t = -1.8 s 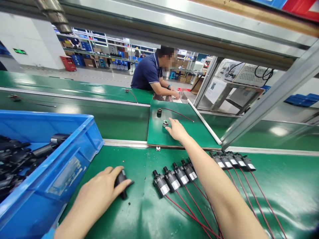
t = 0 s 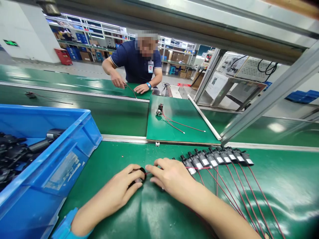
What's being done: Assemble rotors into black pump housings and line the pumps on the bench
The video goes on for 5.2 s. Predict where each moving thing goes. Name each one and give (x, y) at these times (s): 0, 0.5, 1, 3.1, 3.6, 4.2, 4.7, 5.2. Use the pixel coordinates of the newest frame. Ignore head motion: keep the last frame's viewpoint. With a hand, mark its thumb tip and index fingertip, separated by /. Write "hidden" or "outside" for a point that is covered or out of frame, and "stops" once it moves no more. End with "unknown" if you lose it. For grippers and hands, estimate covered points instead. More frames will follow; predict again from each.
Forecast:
black pump with red wire: (160, 181) (160, 181) (170, 176) hidden (171, 161) stops
black pump housing: (140, 176) (150, 186) (157, 179) hidden (161, 162) stops
black pump housing: hidden hidden hidden hidden hidden (96, 183) (118, 165) (130, 170)
black pump housing: hidden hidden hidden hidden hidden (129, 151) (136, 148) (136, 148)
row of black pumps with red wires: (212, 158) (212, 158) (213, 162) (211, 163) (215, 160) (220, 156) stops
left hand: (138, 182)/(144, 182) (140, 187)/(155, 190) (161, 187)/(166, 168) unknown
right hand: (152, 179)/(149, 170) (186, 228)/(182, 221) (206, 164)/(206, 147) (213, 160)/(218, 150) unknown

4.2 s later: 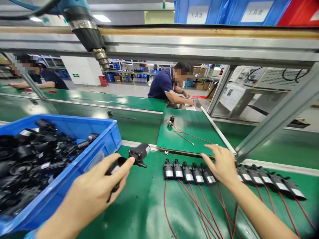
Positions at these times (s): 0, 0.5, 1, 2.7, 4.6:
black pump housing: (116, 170) (131, 165) (140, 171) (146, 176) (158, 165)
black pump housing: (140, 153) (147, 154) (147, 154) (147, 154) (148, 179)
rotor with red wire: (172, 119) (172, 119) (172, 119) (172, 119) (171, 127)
left hand: (119, 172)/(130, 158) (136, 168)/(141, 156) (140, 176)/(140, 159) (147, 179)/(152, 171) (148, 185)/(149, 180)
right hand: (203, 154)/(204, 147) (168, 126)/(171, 124) (169, 131)/(170, 123) (189, 192)/(187, 198) (172, 128)/(168, 124)

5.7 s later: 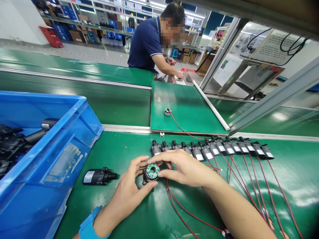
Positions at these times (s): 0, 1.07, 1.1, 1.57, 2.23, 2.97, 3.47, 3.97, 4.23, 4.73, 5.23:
black pump housing: (149, 177) (150, 176) (151, 176) (134, 173) (141, 152) stops
black pump housing: (98, 177) (98, 177) (98, 177) (98, 177) (111, 172) (125, 166) (134, 167) (127, 167) (134, 165) (115, 166) (131, 154)
rotor with red wire: (167, 112) (167, 112) (167, 112) (167, 112) (167, 112) (160, 123) (135, 161) (128, 163) hidden hidden hidden
left hand: (154, 181)/(147, 159) (150, 180)/(155, 178) (150, 181)/(155, 179) (136, 176)/(141, 164) (125, 166)/(126, 152) (131, 172)/(128, 158) (139, 170)/(138, 157) (138, 170)/(131, 159) (137, 172)/(140, 163) (118, 174)/(124, 161) (127, 159)/(137, 152)
right hand: (160, 176)/(147, 163) (152, 182)/(149, 169) (152, 183)/(149, 169) (166, 168)/(163, 166) (165, 190)/(158, 181) (161, 127)/(159, 119) (135, 172)/(135, 155) (128, 178)/(131, 158) (136, 168)/(131, 160) (166, 160)/(151, 158) (162, 163)/(155, 144)

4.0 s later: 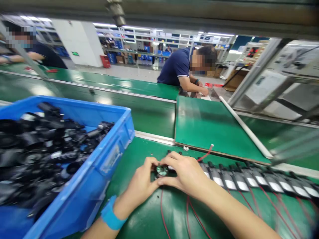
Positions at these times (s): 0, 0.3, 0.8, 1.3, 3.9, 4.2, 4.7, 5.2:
black pump housing: (159, 173) (163, 175) (148, 171) (162, 163) hidden hidden hidden hidden
left hand: (168, 179)/(163, 167) (167, 181)/(170, 173) (152, 178)/(157, 167) (158, 166)/(166, 161) unknown
right hand: (161, 184)/(164, 166) (166, 176)/(162, 168) (198, 177)/(183, 171) (191, 179)/(186, 157) unknown

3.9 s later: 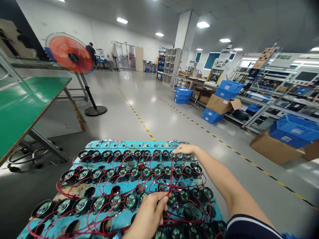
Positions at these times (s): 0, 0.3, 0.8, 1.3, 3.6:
bunch of black pumps with red wires: (178, 155) (180, 153) (183, 153) (186, 153) hidden
left hand: (169, 194)/(170, 204) (173, 186)/(171, 198) (176, 177)/(176, 187) (179, 172)/(180, 179) unknown
right hand: (172, 153)/(176, 155) (174, 151)/(174, 152) (178, 145)/(178, 146) (191, 153)/(191, 155) outside

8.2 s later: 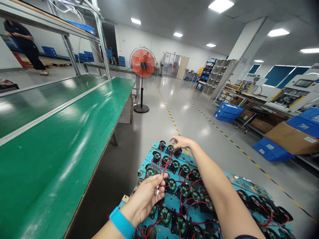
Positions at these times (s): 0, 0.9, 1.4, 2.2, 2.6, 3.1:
left hand: (163, 177)/(167, 174) (168, 177)/(172, 177) (176, 175)/(179, 174) (174, 210)/(172, 210) (167, 202)/(163, 203) outside
right hand: (170, 149)/(170, 141) (165, 147)/(165, 144) (176, 167)/(168, 171) (174, 160)/(176, 160) (175, 160)/(177, 158) (172, 161)/(174, 160)

